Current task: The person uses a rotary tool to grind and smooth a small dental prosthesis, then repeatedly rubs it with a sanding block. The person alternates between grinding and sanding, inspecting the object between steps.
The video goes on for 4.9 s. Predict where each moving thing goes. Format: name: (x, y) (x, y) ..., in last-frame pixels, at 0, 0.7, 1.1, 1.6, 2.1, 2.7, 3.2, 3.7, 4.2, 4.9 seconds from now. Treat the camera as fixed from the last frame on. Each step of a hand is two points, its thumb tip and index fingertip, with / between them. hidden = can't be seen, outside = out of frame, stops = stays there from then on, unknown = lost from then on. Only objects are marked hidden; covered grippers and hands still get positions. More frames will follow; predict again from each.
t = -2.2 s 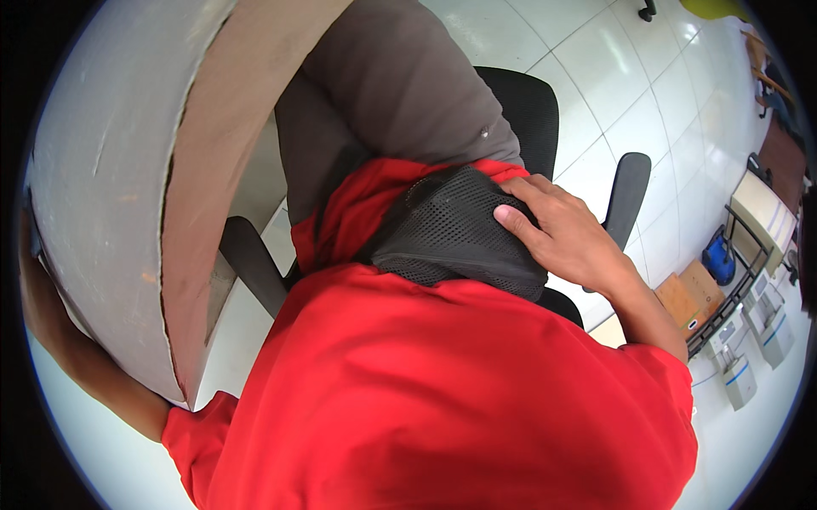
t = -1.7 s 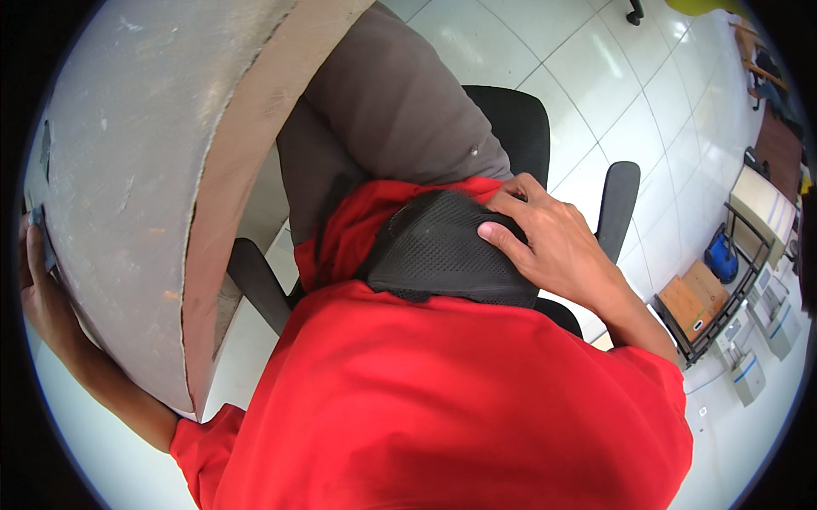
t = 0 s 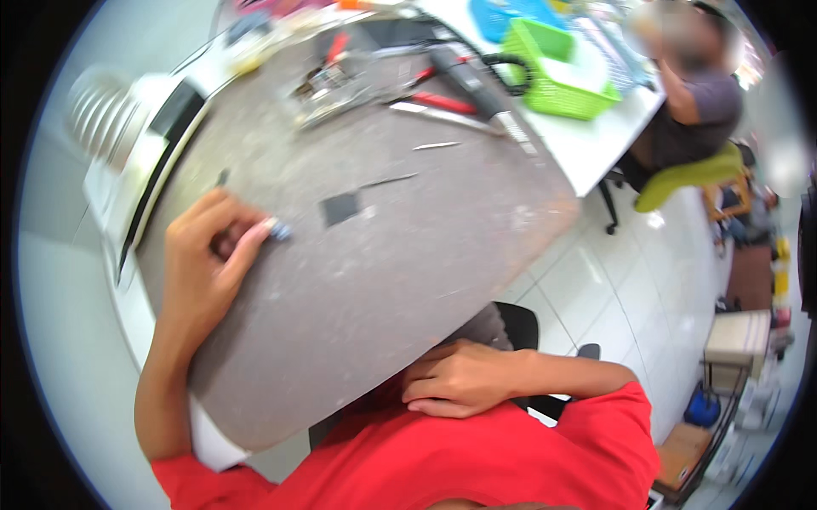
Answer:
blue dental arch model: (278, 232) (260, 236) (260, 235) (270, 238) (254, 220) (261, 230) (263, 224) (275, 206) stops
ivory dental bridge: hidden (251, 228) (259, 224) (270, 219) (265, 196) (273, 207) (261, 195) (242, 198) (246, 194) (247, 209)
rotary tool handpiece: (475, 92) (475, 92) (475, 92) (475, 92) (475, 92) (475, 92) (475, 92) (475, 92) (475, 92) (494, 70)
left hand: (259, 231)/(253, 232) (239, 230)/(236, 235) (238, 230)/(229, 239) (264, 226)/(260, 220) (257, 210)/(260, 207) (268, 223)/(271, 214) (259, 208)/(264, 197) (233, 190)/(245, 174) (234, 194)/(249, 174) (242, 199)/(260, 187)
right hand: (415, 413)/(414, 400) (492, 404)/(496, 395) (513, 408)/(515, 395) (361, 207)/(348, 187) (292, 220)/(290, 188) (290, 214)/(297, 198) (296, 198)/(304, 181) (307, 183)/(318, 165) (482, 73)/(514, 83) (424, 58)/(406, 71)

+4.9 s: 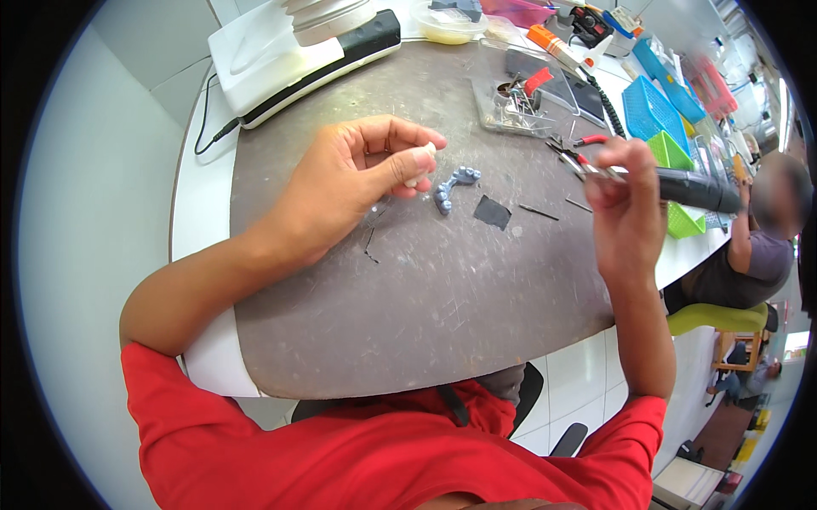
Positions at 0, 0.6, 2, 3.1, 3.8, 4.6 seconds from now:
ivory dental bridge: (423, 163) (443, 191) (431, 204) (430, 206) (433, 167) (428, 142)
rotary tool handpiece: (677, 187) (553, 224) (554, 238) (556, 238) (669, 174) (610, 175)
left hand: (433, 152)/(442, 151) (442, 180)/(448, 171) (442, 179)/(443, 177) (441, 180)/(442, 178) (436, 161)/(439, 152) (429, 152)/(431, 134)
right hand: (637, 146)/(613, 143) (481, 207)/(505, 168) (472, 210)/(490, 178) (472, 209)/(491, 176) (631, 125)/(614, 143) (609, 180)/(627, 170)

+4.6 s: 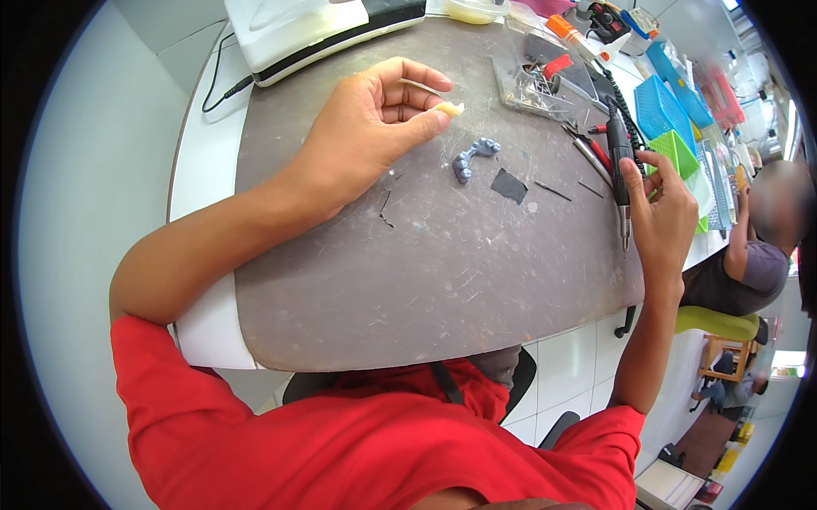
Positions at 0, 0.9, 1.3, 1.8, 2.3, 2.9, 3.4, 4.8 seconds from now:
blue dental arch model: (471, 156) (474, 163) (415, 117) (437, 106) (463, 117) (477, 123) (474, 130) (470, 129)
ivory dental bridge: (449, 110) (498, 131) (495, 129) (500, 116) (485, 128) (492, 129) (489, 127) (489, 141)
left hand: (450, 118)/(452, 103) (443, 171)/(463, 143) (431, 127)/(445, 87) (434, 104)/(443, 88) (463, 135)/(458, 98) (464, 134)/(475, 92) (471, 136)/(485, 99) (471, 148)/(474, 108)
right hand: (620, 167)/(638, 160) (511, 137)/(519, 140) (515, 143)/(516, 135) (506, 126)/(503, 121) (489, 140)/(486, 135) (493, 135)/(486, 137) (504, 132)/(490, 142) (489, 145)/(486, 145)

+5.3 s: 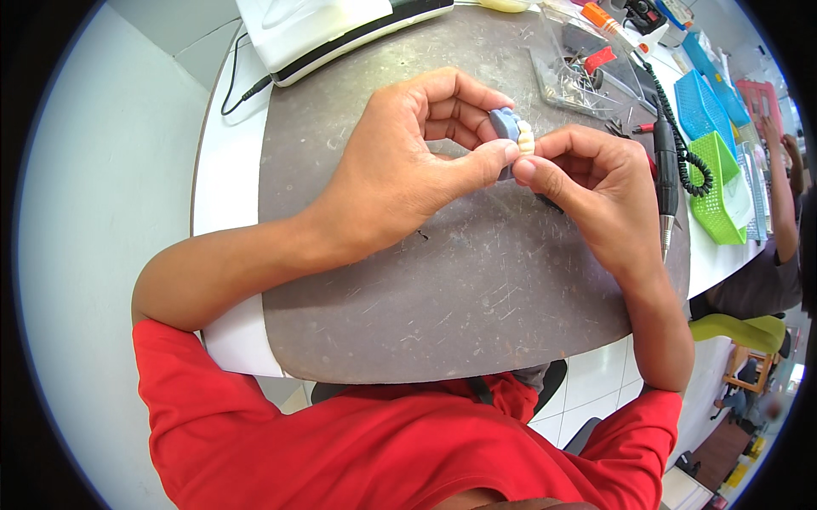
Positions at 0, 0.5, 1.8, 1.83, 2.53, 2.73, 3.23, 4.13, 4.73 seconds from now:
blue dental arch model: (504, 133) (514, 132) (515, 135) (515, 135) (512, 137) (509, 128) (506, 121) (519, 163) (524, 159)
ivory dental bridge: (525, 140) (531, 145) (536, 143) (536, 143) (534, 144) (521, 122) (507, 94) (502, 143) (524, 145)
small black sandpaper square: (548, 201) (548, 201) (548, 201) (548, 201) (548, 201) (548, 201) (553, 194) (615, 128) (569, 168)
left hand: (506, 155)/(508, 111) (506, 157)/(519, 105) (519, 148)/(522, 101) (520, 146)/(523, 100) (518, 137)/(512, 100) (511, 115)/(510, 88) (486, 85)/(495, 81) (498, 159)/(512, 139) (514, 146)/(516, 135)
right hand: (519, 165)/(519, 163) (540, 147)/(538, 148) (537, 153)/(529, 154) (537, 152)/(530, 154) (539, 157)/(535, 153) (569, 132)/(565, 117) (564, 205)/(567, 184) (624, 131)/(611, 112) (590, 166)/(575, 149)

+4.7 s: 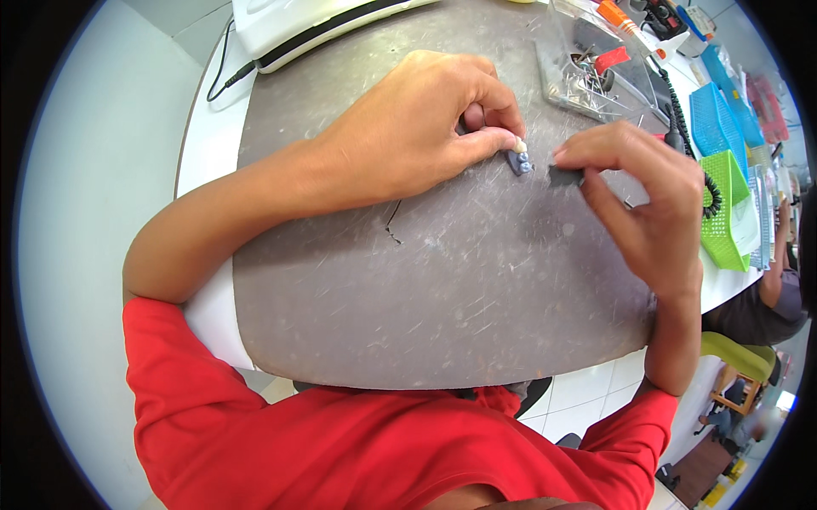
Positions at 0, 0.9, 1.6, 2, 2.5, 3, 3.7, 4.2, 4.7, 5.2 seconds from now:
blue dental arch model: (518, 161) (518, 152) (518, 150) (521, 151) (504, 157) (511, 160) (502, 154) (508, 155) (517, 161) (528, 171)
small black sandpaper square: (566, 176) (527, 207) (517, 209) (517, 204) (558, 182) hidden hidden hidden (560, 152) (565, 150)
left hand: (508, 145)/(511, 133) (512, 139)/(497, 135) (504, 146)/(498, 133) (512, 145)/(499, 137) (492, 146)/(496, 104) (491, 156)/(517, 99) (487, 148)/(497, 117) (487, 150)/(501, 119) (486, 153)/(495, 130) (516, 144)/(508, 137)
right hand: (590, 175)/(575, 154) (546, 199)/(542, 185) (545, 199)/(532, 189) (546, 193)/(531, 182) (575, 173)/(562, 161) (552, 148)/(560, 142) (526, 149)/(537, 153) (534, 150)/(545, 152) (586, 112)/(590, 111) (575, 165)/(578, 142)

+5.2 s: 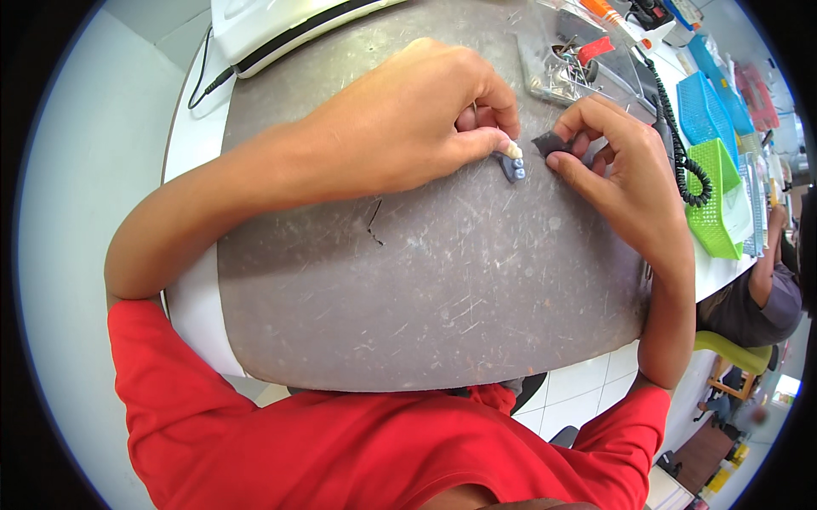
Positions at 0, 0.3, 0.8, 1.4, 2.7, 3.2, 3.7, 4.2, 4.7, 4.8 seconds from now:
blue dental arch model: (513, 167) (513, 157) (512, 154) (513, 156) (500, 156) (496, 157) (515, 157) (515, 159) (496, 150) (503, 146)
ivory dental bridge: (514, 150) (512, 143) (512, 143) (512, 140) (502, 142) (508, 143) (507, 141) (510, 143) (483, 134) (487, 139)
small black sandpaper square: (550, 144) (547, 174) (508, 207) (553, 167) (529, 148) (528, 144) (526, 143) (526, 145) (594, 110) (601, 108)
left hand: (499, 140)/(491, 133) (501, 141)/(489, 130) (500, 139)/(488, 129) (499, 135)/(491, 130) (496, 121)/(487, 117) (488, 136)/(485, 133) (496, 141)/(487, 126) (496, 145)/(486, 132) (462, 131)/(484, 137) (460, 129)/(484, 130)
right hand: (562, 159)/(564, 136) (566, 171)/(560, 154) (538, 211)/(532, 193) (575, 159)/(563, 150) (531, 184)/(544, 163) (530, 169)/(539, 161) (535, 152)/(530, 116) (537, 152)/(532, 135) (598, 124)/(594, 100) (606, 123)/(603, 99)

